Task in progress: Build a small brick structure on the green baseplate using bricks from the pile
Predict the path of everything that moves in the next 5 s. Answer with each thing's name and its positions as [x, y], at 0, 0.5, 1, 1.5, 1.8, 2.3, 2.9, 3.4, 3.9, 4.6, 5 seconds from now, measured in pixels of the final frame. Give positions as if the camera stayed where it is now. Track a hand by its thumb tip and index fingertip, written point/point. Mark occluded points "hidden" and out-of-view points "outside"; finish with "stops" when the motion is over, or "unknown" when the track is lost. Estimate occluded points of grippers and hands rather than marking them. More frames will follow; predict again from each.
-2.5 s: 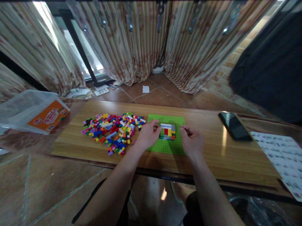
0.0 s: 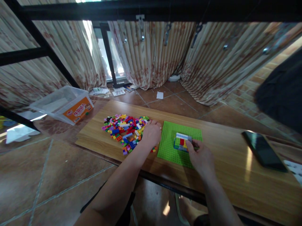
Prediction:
short white brick: hidden hidden hidden hidden hidden [157, 135] [168, 130] [181, 143] [180, 144] stops
left hand: [160, 130]/[160, 130] [157, 130]/[157, 130] [154, 130]/[156, 132] [152, 135]/[158, 136] [153, 135]/[158, 135] [153, 135]/[157, 134] [168, 130]/[167, 131] [179, 144]/[182, 145] [177, 144]/[179, 145] [177, 144]/[179, 143] [176, 142]/[178, 143]
right hand: [187, 140]/[189, 142] [188, 141]/[189, 141] [188, 141]/[188, 141] [187, 141]/[188, 141] [187, 141]/[188, 141] [188, 140]/[189, 141] [191, 139]/[190, 140] [195, 138]/[192, 139] [194, 139]/[190, 139] [184, 142]/[189, 139] [184, 142]/[189, 139]

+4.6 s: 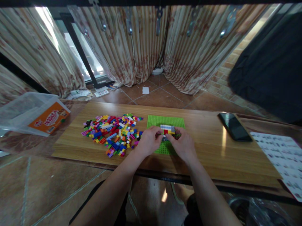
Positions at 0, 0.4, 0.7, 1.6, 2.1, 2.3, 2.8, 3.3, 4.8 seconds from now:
small pink brick: hidden hidden hidden hidden hidden hidden hidden [139, 131] [156, 132]
left hand: [161, 136]/[163, 136] [160, 134]/[162, 135] [160, 135]/[162, 135] [124, 129]/[126, 128] [118, 130]/[121, 130] [126, 136]/[129, 134] [129, 139]/[134, 140] [139, 132]/[139, 134] [156, 135]/[156, 135]

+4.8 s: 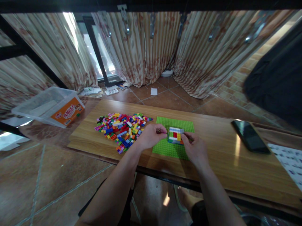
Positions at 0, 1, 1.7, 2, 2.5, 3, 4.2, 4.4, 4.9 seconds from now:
small pink brick: [167, 133] [166, 136] [167, 138] [168, 138] [170, 140] stops
left hand: [166, 136]/[166, 136] [165, 138]/[167, 139] [166, 138]/[167, 138] [168, 138]/[167, 138] [168, 141]/[168, 141] [167, 141]/[168, 141] [170, 138]/[168, 140] [170, 139]/[168, 140] [149, 124]/[150, 127]
right hand: [183, 134]/[182, 133] [181, 136]/[181, 134] [181, 136]/[181, 134] [181, 136]/[180, 134] [181, 135]/[180, 134] [175, 136]/[179, 134] [173, 137]/[179, 134] [172, 138]/[180, 133] [179, 134]/[180, 134]

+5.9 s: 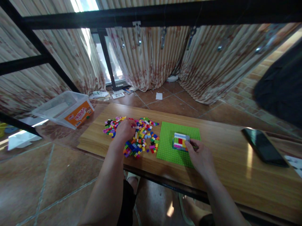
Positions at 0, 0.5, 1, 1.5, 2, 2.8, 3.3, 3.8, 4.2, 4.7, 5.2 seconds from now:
long white brick: hidden [180, 138] [183, 145] [183, 147] stops
left hand: [134, 128]/[136, 127] [177, 140]/[181, 140] [175, 140]/[180, 141] [177, 144]/[178, 141] [180, 144]/[176, 140] [180, 144]/[176, 140] [180, 145]/[175, 140] [180, 145]/[175, 140] [174, 135]/[173, 136] [145, 118]/[144, 120] [144, 119]/[143, 121]
right hand: [186, 141]/[187, 141] [193, 139]/[188, 140] [189, 147]/[185, 146] [186, 148]/[184, 146] [185, 148]/[182, 148] [186, 148]/[184, 149] [191, 143]/[189, 144] [188, 145]/[189, 146] [198, 140]/[196, 144] [162, 152]/[159, 152] [149, 150]/[149, 145]

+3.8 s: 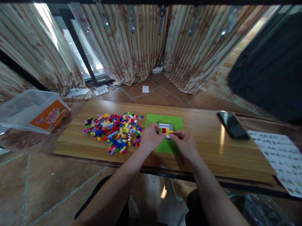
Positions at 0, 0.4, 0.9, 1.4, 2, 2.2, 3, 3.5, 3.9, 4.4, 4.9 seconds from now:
small light blue-grey brick: hidden hidden hidden hidden hidden hidden hidden hidden [129, 131] [175, 133] [171, 132]
left hand: [164, 135]/[159, 131] [158, 126]/[157, 128] [126, 112]/[126, 115] [125, 114]/[125, 116] [128, 115]/[127, 118] [127, 115]/[127, 117] [118, 113]/[118, 116] [115, 113]/[114, 115] [117, 114]/[117, 117] [148, 124]/[151, 126] [158, 130]/[159, 129]
right hand: [171, 133]/[172, 135] [179, 128]/[178, 132] [147, 145]/[144, 144] [134, 145]/[135, 140] [136, 145]/[133, 142] [135, 145]/[134, 140] [141, 139]/[137, 137] [132, 135]/[132, 130] [129, 133]/[128, 131] [173, 134]/[174, 132] [171, 134]/[169, 132]

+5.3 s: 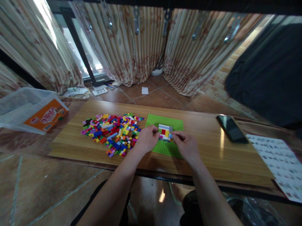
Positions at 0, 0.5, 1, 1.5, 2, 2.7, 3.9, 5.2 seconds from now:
dark magenta brick: hidden hidden hidden hidden hidden hidden [131, 150] [177, 139]
left hand: [158, 133]/[159, 133] [159, 133]/[159, 133] [158, 134]/[158, 133] [158, 134]/[158, 133] [158, 134]/[158, 135] [161, 136]/[160, 135] [124, 117]/[126, 116] [161, 133]/[163, 133]
right hand: [173, 135]/[170, 135] [172, 134]/[170, 136] [170, 134]/[171, 136] [169, 134]/[171, 137] [169, 134]/[171, 137] [185, 124]/[183, 132] [131, 150]/[130, 150] [177, 139]/[176, 139]

